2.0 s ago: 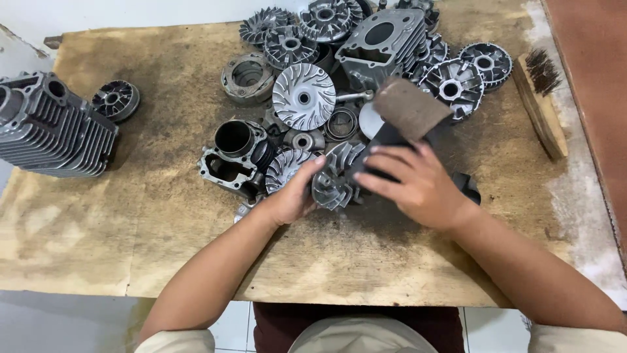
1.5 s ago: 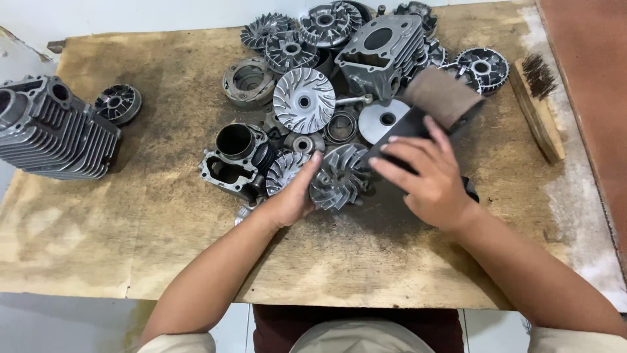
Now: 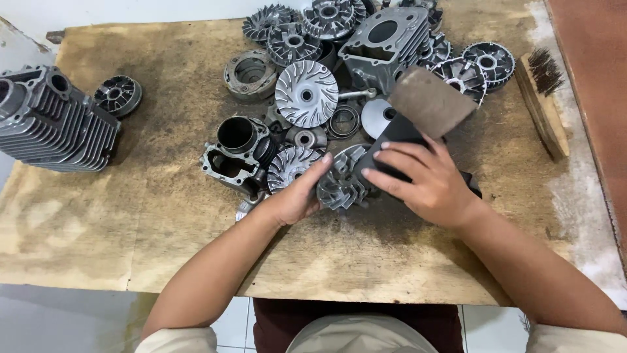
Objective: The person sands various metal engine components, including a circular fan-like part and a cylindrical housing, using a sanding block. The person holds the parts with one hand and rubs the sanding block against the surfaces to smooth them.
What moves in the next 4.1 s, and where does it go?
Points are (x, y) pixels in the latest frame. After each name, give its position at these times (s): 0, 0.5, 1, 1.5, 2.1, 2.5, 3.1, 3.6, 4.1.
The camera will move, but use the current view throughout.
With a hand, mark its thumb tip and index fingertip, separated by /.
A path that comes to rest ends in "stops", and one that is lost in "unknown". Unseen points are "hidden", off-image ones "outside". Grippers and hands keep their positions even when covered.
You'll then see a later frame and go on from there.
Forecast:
curled black and brown sandpaper: (416, 126) (406, 128) (408, 129) (430, 110) (416, 123) (407, 129) (414, 123) (421, 114) (421, 117)
left hand: (324, 150)/(358, 162) (323, 150)/(356, 160) (320, 153)/(347, 159) (322, 146)/(354, 156) (322, 149)/(338, 144) (322, 143)/(358, 155) stops
right hand: (388, 172)/(364, 170) (378, 183)/(359, 181) (378, 182)/(353, 176) (402, 155)/(373, 154) (381, 179)/(359, 177) (379, 181)/(354, 176) (389, 170)/(360, 170) (399, 160)/(371, 155) (389, 167)/(366, 168)

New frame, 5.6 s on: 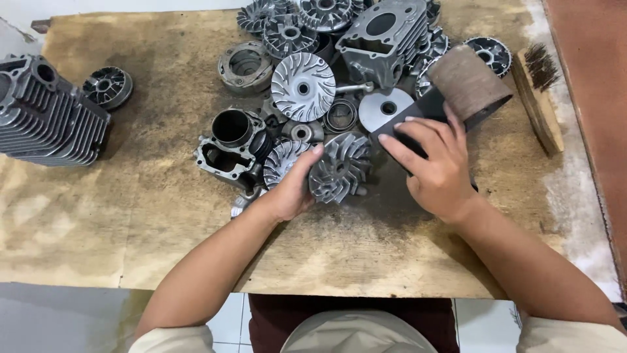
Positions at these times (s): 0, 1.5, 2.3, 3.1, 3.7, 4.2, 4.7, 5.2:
curled black and brown sandpaper: (448, 104) (405, 125) (420, 119) (401, 129) (416, 120) (416, 123) (411, 128) (389, 139)
left hand: (321, 140)/(357, 144) (322, 145)/(357, 152) (323, 144)/(362, 158) (323, 147)/(357, 156) (323, 141)/(357, 150) (328, 146)/(355, 156) (325, 148)/(345, 158) (325, 138)/(350, 152)
right hand: (411, 147)/(380, 135) (374, 184)/(352, 175) (389, 168)/(363, 164) (372, 187)/(355, 179) (399, 161)/(365, 160) (385, 174)/(361, 169) (380, 177)/(361, 170) (374, 184)/(350, 177)

